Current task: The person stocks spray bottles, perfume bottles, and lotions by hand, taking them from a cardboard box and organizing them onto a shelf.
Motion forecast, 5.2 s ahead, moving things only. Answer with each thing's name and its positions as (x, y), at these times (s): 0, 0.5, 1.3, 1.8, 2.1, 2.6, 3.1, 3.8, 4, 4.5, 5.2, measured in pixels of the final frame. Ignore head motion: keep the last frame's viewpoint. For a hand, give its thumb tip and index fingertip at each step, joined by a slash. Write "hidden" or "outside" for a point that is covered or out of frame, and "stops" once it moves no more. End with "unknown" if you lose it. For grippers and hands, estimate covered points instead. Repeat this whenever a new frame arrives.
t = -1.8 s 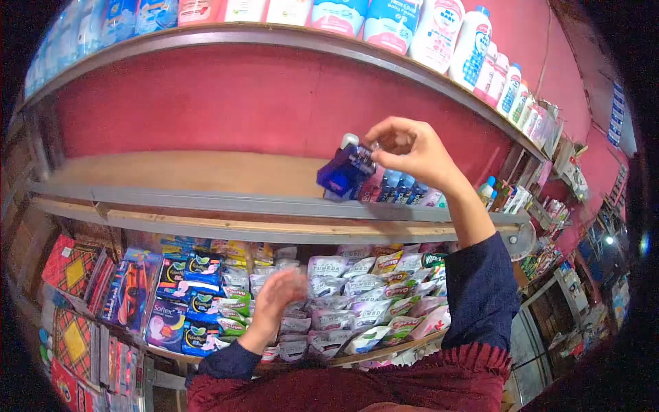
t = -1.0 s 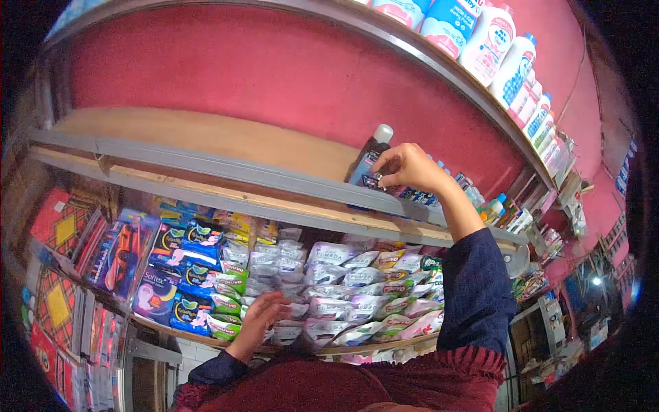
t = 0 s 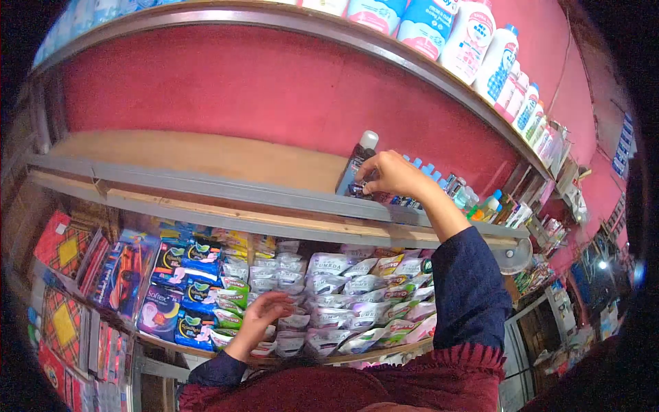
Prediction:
left hand: (280, 309)/(284, 295) (284, 312)/(289, 303) outside unknown
right hand: (367, 190)/(359, 176) (415, 153)/(414, 141) outside unknown

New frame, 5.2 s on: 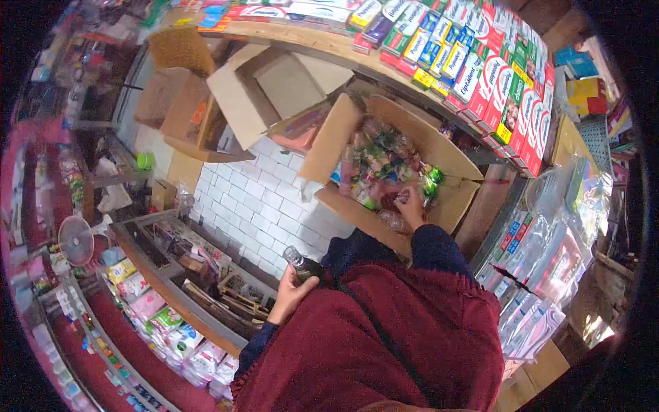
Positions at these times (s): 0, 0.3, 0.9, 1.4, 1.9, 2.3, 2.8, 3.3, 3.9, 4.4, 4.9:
green perfume bottle: (304, 267) (261, 312) (224, 357) (207, 353) (228, 401) outside outside outside outside outside outside
red teardrop perfume bottle: (393, 200) (383, 204) (210, 289) (177, 302) (162, 394) outside outside outside outside outside outside
left hand: (317, 279)/(309, 263) (273, 323)/(265, 311) (232, 365)/(225, 355) (207, 362)/(204, 350) (230, 409)/(221, 398) outside outside outside outside outside outside
right hand: (396, 200)/(403, 191) (392, 198)/(403, 186) (215, 276)/(207, 258) (173, 288)/(162, 271) (150, 381)/(137, 379) outside outside outside outside outside outside

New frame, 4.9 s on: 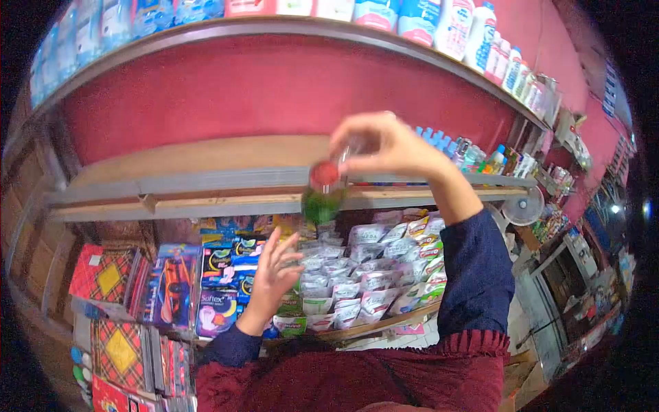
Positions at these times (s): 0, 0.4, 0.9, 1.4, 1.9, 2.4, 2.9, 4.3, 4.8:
green perfume bottle: (325, 193) (343, 153) (342, 159) (341, 159) (348, 156) hidden hidden hidden hidden
left hand: (299, 272)/(277, 229) (267, 311)/(272, 296) (256, 313)/(261, 300) (249, 308)/(255, 297) (290, 305)/(300, 299) (384, 410)/(395, 407) outside unknown
right hand: (343, 170)/(336, 155) (348, 149)/(345, 137) (349, 156)/(346, 147) (350, 155)/(345, 147) (373, 137)/(368, 115) (456, 399)/(461, 392) outside outside outside

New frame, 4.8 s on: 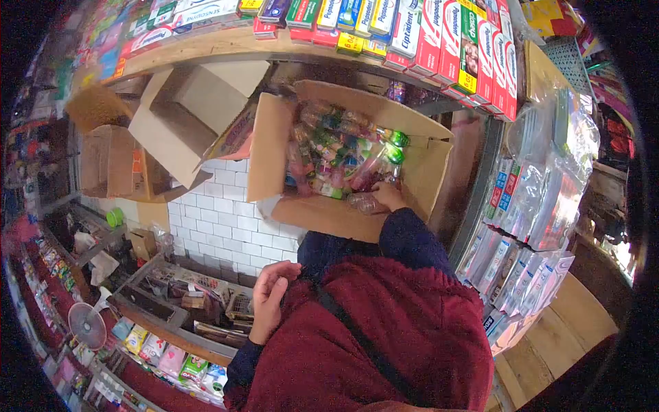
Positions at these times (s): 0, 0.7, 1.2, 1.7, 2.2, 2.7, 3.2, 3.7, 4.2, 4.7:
red teardrop perfume bottle: hidden hidden (370, 178) (368, 179) (367, 180) (365, 180) (373, 173) (265, 355) outside outside
red teardrop perfume bottle: hidden hidden (382, 178) hidden hidden hidden (391, 174) (284, 351) outside outside
left hand: (284, 278)/(289, 263) (308, 268)/(310, 252) unknown
right hand: (371, 194)/(373, 187) (366, 156)/(373, 157) (322, 192)/(325, 175) (368, 164)/(372, 155) (365, 168)/(374, 156) (364, 178)/(370, 165) (387, 167)/(388, 152) (269, 334)/(238, 309) outside outside

